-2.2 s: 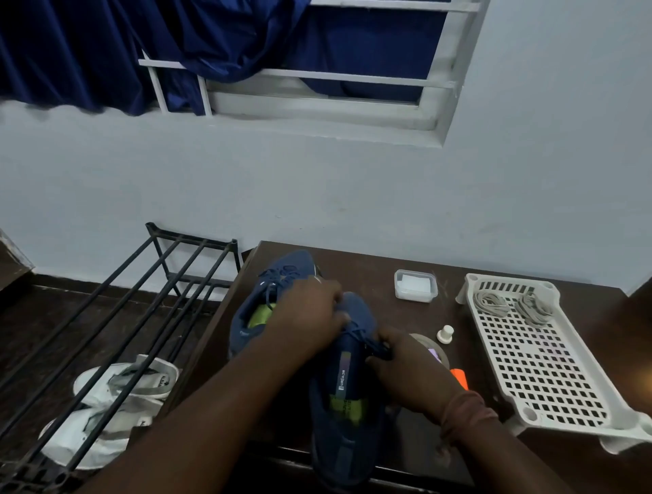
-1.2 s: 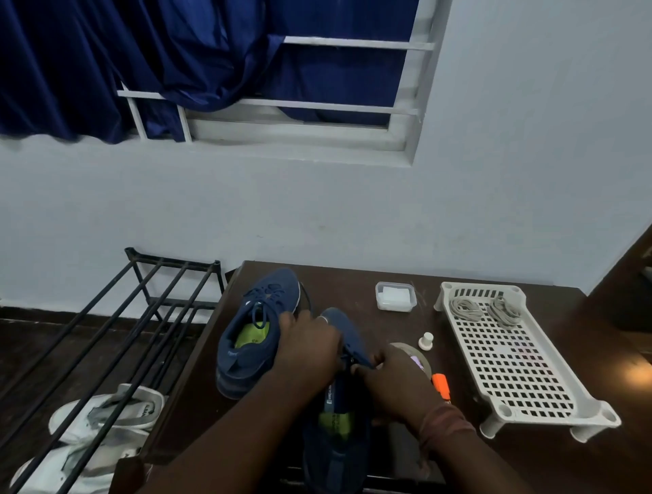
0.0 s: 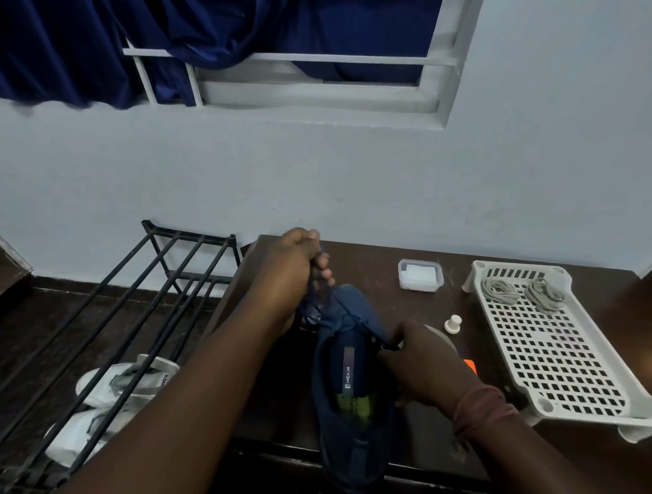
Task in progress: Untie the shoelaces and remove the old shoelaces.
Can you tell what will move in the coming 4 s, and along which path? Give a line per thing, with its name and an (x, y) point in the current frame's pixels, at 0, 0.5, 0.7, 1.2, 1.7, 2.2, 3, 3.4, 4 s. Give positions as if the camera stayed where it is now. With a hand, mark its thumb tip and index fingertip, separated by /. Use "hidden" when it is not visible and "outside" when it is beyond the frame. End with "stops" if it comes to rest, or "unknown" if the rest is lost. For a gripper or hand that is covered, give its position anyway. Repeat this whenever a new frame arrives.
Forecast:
navy blue shoelace: (322, 297) (298, 308) (309, 313) (362, 317) (346, 318) (355, 303) (419, 286) (374, 327) (401, 299)
left hand: (315, 236)/(320, 249) (264, 205)/(264, 222) (285, 234)/(258, 225) (315, 312)/(298, 289) (318, 321)/(309, 321) (315, 318)/(310, 318) (311, 327)/(309, 332) (326, 316)/(306, 278) (321, 326)/(313, 330)
right hand: (383, 351)/(390, 354) (375, 352)/(369, 329) (344, 347)/(342, 323) (392, 307)/(401, 315) (364, 303)/(366, 306) (372, 285)/(364, 300) (456, 250)/(454, 269) (370, 332)/(375, 334) (413, 257)/(406, 277)

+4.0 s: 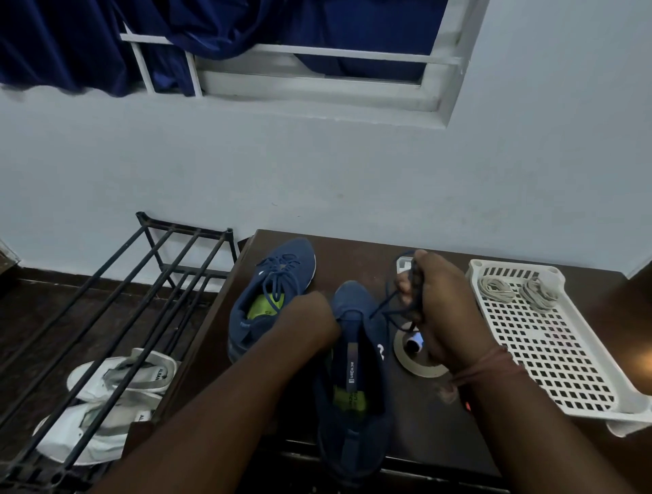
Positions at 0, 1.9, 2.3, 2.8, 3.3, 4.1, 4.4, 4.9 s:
navy blue shoelace: (403, 295) (407, 288) (389, 306) (416, 282) (420, 287) (416, 379) (419, 377) (416, 389)
left hand: (321, 321)/(314, 325) (330, 320)/(316, 317) (324, 316)/(312, 313) (321, 309)/(316, 307) (376, 266)/(386, 285) (350, 296)/(369, 303) (369, 303)/(390, 294) (334, 269)/(340, 242)
right hand: (416, 253)/(409, 274) (420, 265)/(406, 277) (375, 319)/(385, 335) (410, 249)/(420, 267) (396, 260)/(401, 286) (379, 286)/(379, 295) (392, 285)/(388, 297) (360, 300)/(364, 316)

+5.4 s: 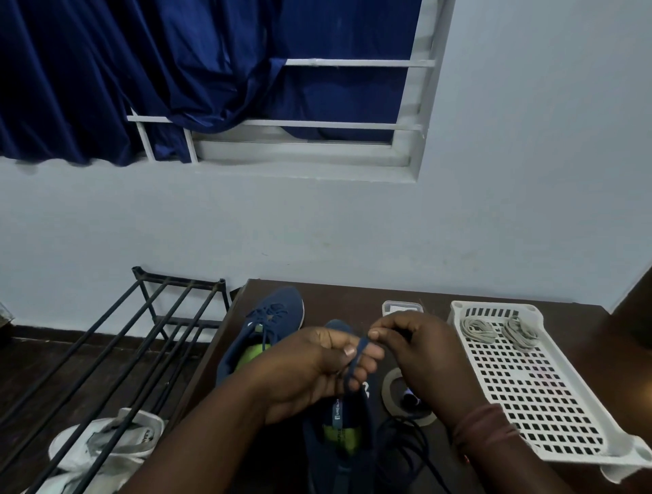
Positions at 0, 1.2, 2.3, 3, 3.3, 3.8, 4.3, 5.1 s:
navy blue shoelace: (359, 356) (322, 326) (351, 355) (338, 331) (353, 350) (335, 336) (347, 331) (351, 345)
left hand: (354, 353)/(378, 357) (315, 306)/(333, 302) (351, 342)/(356, 372) (334, 322)/(346, 342) (352, 330)/(374, 351) (331, 320)/(340, 347) (341, 317)/(362, 315) (349, 343)/(367, 349)
right hand: (376, 332)/(371, 339) (337, 359)/(335, 372) (366, 335)/(366, 342) (351, 347)/(351, 356) (377, 330)/(365, 334) (354, 348)/(353, 358) (364, 352)/(368, 369) (360, 338)/(371, 333)

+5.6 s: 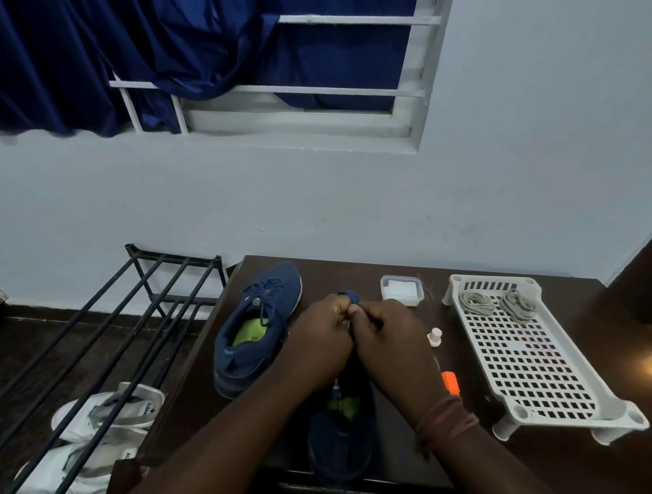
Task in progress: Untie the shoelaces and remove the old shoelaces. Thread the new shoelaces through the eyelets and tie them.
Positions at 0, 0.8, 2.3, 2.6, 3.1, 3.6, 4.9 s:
navy blue sneaker: (341, 402) (341, 402) (341, 402) (341, 402) (341, 402) (341, 402) (250, 339)
navy blue sneaker: (255, 326) (255, 326) (255, 326) (255, 326) (255, 326) (255, 326) (142, 239)
navy blue shoelace: (348, 300) (350, 327) (525, 378) (525, 388) (519, 390) (531, 393) (531, 393)
navy blue shoelace: (264, 292) (264, 292) (264, 292) (264, 292) (264, 292) (264, 292) (167, 202)
left hand: (351, 321)/(361, 328) (339, 331)/(347, 332) (529, 372)/(516, 357) (511, 373)/(515, 364) (491, 368)/(501, 364) (446, 335)/(460, 326) (132, 276)/(143, 291)
right hand: (357, 309)/(358, 331) (351, 329)/(342, 339) (545, 364)/(555, 372) (551, 368)/(558, 370) (532, 379)/(540, 377) (447, 330)/(448, 335) (273, 321)/(269, 321)

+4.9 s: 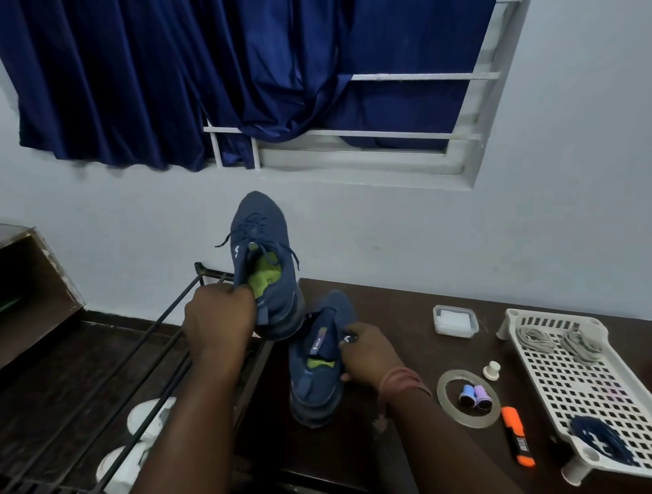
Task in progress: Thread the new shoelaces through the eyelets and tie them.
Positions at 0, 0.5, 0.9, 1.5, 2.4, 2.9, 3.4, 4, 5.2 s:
navy blue sneaker: (321, 356) (335, 329) (331, 341) (343, 333) stops
navy blue sneaker: (265, 265) (406, 355) (393, 399) (405, 411) (407, 409) (407, 410) (407, 410) (420, 409) (409, 410)
navy blue shoelace: (255, 230) (402, 311) (392, 352) (413, 345) (403, 356) (405, 358) (406, 357) (424, 348) (402, 359)
left hand: (235, 293)/(240, 306) (374, 344)/(356, 342) (336, 368)/(319, 331) (414, 361)/(404, 365) (382, 364)/(394, 368) (394, 373)/(403, 365) (401, 378)/(398, 369) (406, 361)/(408, 352) (371, 375)/(381, 352)
right hand: (342, 341)/(336, 341) (437, 368)/(426, 364) (423, 401)/(422, 404) (427, 315)/(428, 343) (417, 380)/(419, 376) (424, 375)/(428, 373) (425, 370)/(429, 379) (469, 290)/(463, 337) (445, 405)/(442, 378)

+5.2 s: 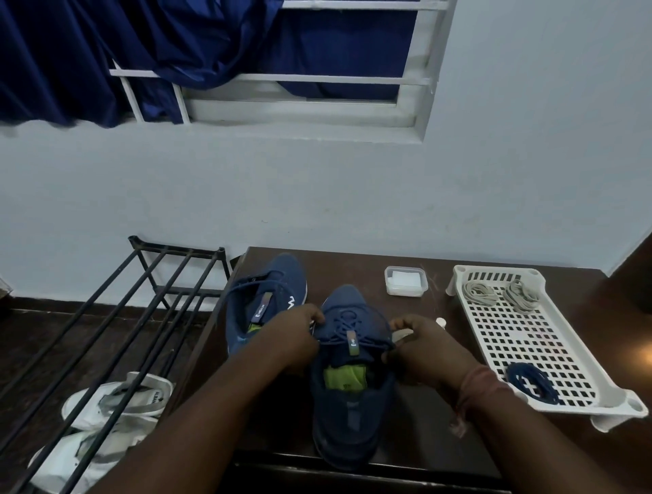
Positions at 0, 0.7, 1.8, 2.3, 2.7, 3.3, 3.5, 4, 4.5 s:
navy blue shoelace: (349, 324) (373, 333) (376, 331) (346, 315) (345, 323) (342, 322) (354, 316) (358, 311) (373, 303)
left hand: (313, 343)/(325, 319) (373, 331)/(362, 336) (378, 305)/(363, 323) (327, 294)/(343, 280) (338, 346)/(328, 336) (320, 338)/(319, 336) (319, 344)/(315, 342) (320, 346)/(314, 340) (337, 339)/(349, 334)
right hand: (388, 366)/(387, 339) (376, 356)/(388, 335) (380, 353)/(387, 337) (349, 338)/(374, 319) (366, 336)/(351, 330) (322, 349)/(353, 360) (369, 271)/(370, 299) (384, 263)/(370, 301) (392, 254)/(386, 282)

